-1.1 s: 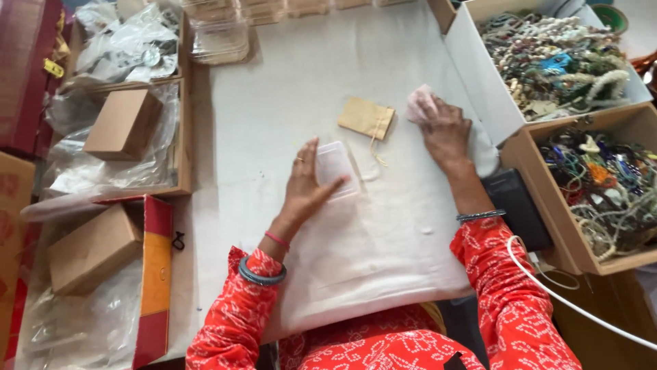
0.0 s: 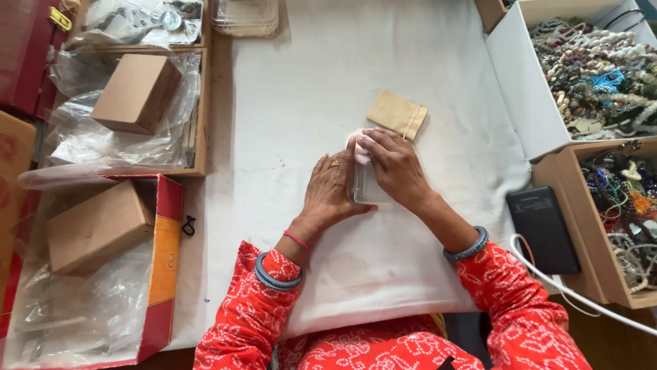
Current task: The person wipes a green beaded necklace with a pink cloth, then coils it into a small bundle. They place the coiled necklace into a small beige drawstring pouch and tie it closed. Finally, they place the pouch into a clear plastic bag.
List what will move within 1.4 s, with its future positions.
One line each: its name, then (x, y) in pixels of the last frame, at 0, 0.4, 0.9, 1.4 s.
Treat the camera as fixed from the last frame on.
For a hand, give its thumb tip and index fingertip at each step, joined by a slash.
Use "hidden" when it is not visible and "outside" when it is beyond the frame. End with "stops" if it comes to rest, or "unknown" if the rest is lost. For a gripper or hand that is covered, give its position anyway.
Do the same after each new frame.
pink cloth: (360, 146) (389, 173) (467, 130) (467, 130)
small clear plastic box: (368, 173) (360, 162) (346, 150) (367, 143)
left hand: (376, 212)/(350, 137) (378, 192)/(334, 132) (373, 183)/(309, 129) (345, 170)/(311, 126)
right hand: (372, 156)/(361, 138) (406, 189)/(399, 175) (384, 170)/(395, 132) (383, 166)/(374, 130)

